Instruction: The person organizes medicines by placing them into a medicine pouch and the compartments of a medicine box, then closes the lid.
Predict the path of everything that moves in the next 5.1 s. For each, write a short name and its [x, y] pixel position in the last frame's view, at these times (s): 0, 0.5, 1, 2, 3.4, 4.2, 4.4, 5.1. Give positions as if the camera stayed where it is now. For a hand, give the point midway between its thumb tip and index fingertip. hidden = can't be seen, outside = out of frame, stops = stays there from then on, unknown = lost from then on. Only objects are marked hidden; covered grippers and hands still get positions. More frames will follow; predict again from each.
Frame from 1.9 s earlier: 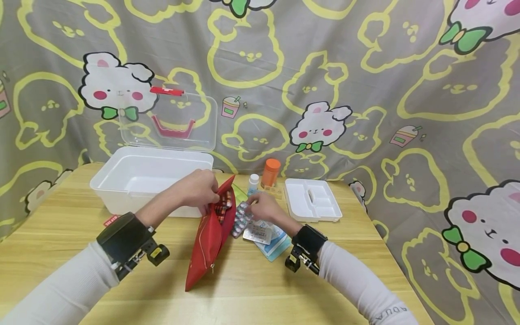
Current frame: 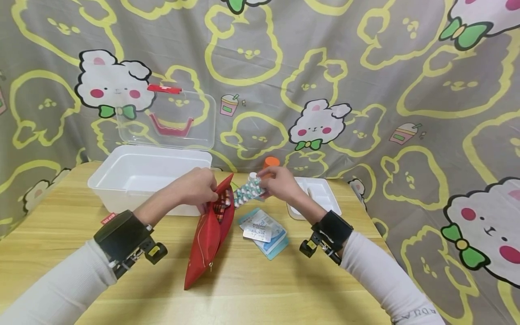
green and white capsule blister pack: [249, 191] [232, 196] [226, 199] [223, 204] hidden hidden hidden hidden
right hand: [259, 180] [242, 187] [233, 191] [231, 195] [242, 199] [247, 229] [247, 232] [247, 233]

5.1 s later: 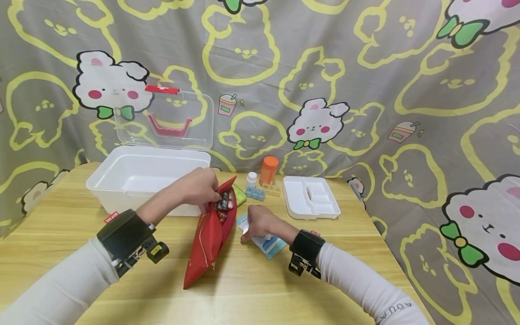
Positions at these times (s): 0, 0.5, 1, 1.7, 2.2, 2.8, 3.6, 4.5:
small silver blister pack of pink pills: [247, 228] [249, 218] [252, 208] [253, 222] [256, 213] [246, 202] [240, 191] [226, 201]
right hand: [246, 233] [249, 225] [249, 211] [252, 212] [256, 202] [253, 194] [247, 182] [228, 199]

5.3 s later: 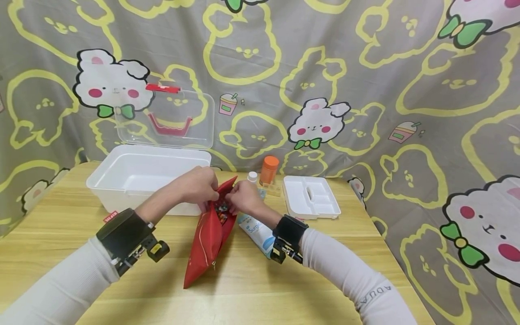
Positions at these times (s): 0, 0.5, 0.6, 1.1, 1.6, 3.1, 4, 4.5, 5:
white and blue surgical packet: [259, 233] [259, 233] [259, 233] [259, 233] [259, 233] [261, 229] [260, 227] [261, 227] [259, 221]
right hand: [227, 200] [226, 198] [227, 198] [234, 197] [253, 214] [267, 223] [267, 217] [267, 217] [266, 208]

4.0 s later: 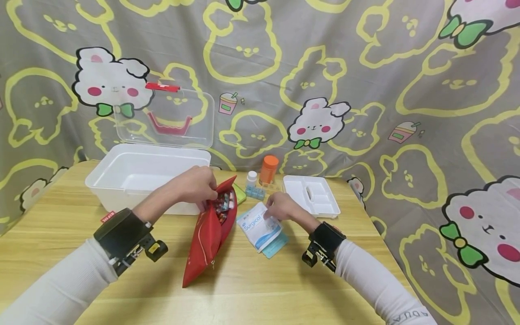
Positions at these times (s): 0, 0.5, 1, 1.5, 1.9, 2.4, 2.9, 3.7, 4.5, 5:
white and blue surgical packet: [260, 227] [260, 227] [259, 221] [256, 205] [244, 203] [229, 213] [227, 212] [222, 223] stops
right hand: [266, 216] [266, 216] [265, 208] [264, 193] [252, 191] [232, 201] [228, 202] [222, 220] [223, 229] [223, 228]

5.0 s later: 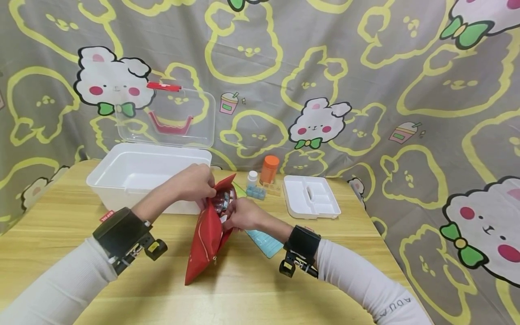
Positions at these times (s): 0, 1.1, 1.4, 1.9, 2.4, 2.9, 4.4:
teal flat packet: [266, 241] [266, 241] [266, 241] [265, 232] [266, 233] [267, 231] [267, 226]
right hand: [224, 228] [257, 203] [266, 213] [266, 226] [267, 224] [270, 225] [269, 208]

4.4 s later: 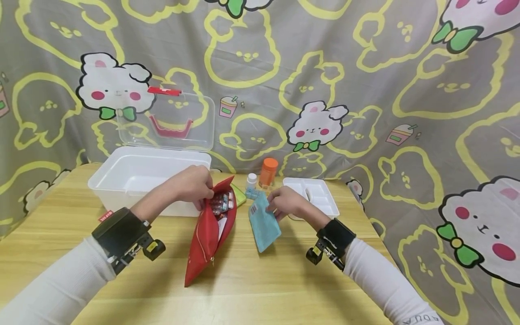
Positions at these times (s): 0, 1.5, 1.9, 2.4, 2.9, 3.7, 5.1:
teal flat packet: [263, 222] [231, 214] [229, 211] [225, 214] [220, 207] stops
right hand: [268, 210] [237, 198] [235, 199] [227, 209] [219, 214] [234, 193] [240, 194]

